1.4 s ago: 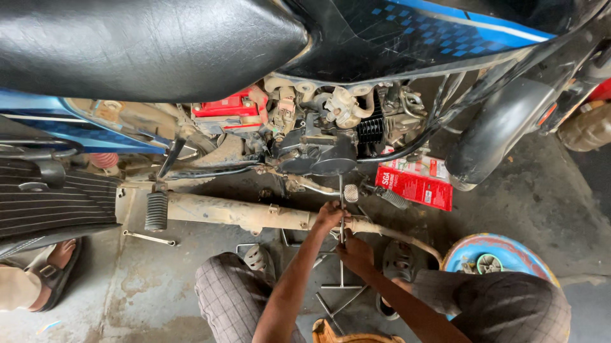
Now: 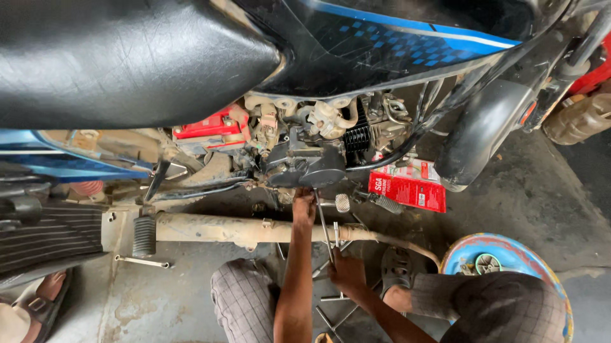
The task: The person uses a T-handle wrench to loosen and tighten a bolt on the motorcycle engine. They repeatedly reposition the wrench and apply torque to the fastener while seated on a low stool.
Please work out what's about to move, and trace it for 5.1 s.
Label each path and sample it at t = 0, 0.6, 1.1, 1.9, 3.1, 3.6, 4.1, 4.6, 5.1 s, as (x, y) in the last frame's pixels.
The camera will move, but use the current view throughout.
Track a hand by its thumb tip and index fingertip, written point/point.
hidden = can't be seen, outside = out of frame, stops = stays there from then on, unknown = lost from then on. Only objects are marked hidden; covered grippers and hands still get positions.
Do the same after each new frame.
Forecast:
steel T-handle socket wrench: (326, 232) (322, 228) (316, 231) (315, 233) (297, 235) (293, 238) (302, 229) (293, 238) (282, 236)
left hand: (314, 188)/(307, 171) (314, 188)/(311, 184) (311, 186)/(305, 180) (313, 190)/(310, 187) (290, 190)/(280, 185) (285, 193)/(281, 186) (278, 191)/(268, 180) (275, 190)/(270, 174) (275, 195)/(271, 180)
right hand: (329, 263)/(335, 252) (330, 267)/(333, 251) (318, 274)/(325, 250) (315, 266)/(323, 265) (299, 268)/(308, 260) (298, 276)/(303, 265) (305, 262)/(309, 254) (300, 270)/(305, 258) (280, 265)/(281, 260)

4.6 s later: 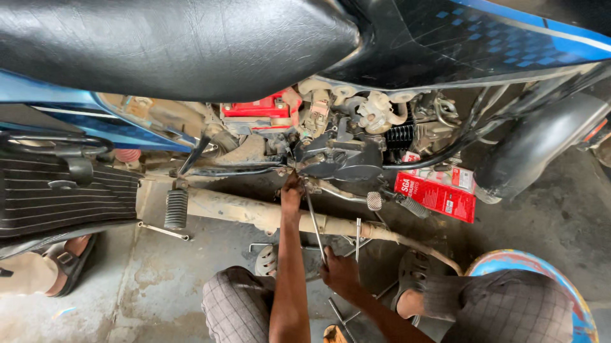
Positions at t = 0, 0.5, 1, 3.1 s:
steel T-handle socket wrench: (316, 229) (306, 225) (299, 224) (358, 249)
left hand: (303, 179)/(299, 161) (302, 183)/(299, 168) (298, 184)/(296, 177) (329, 283)/(332, 260)
right hand: (320, 261)/(326, 250) (302, 254)/(303, 249) (296, 260)/(306, 238) (383, 304)/(375, 308)

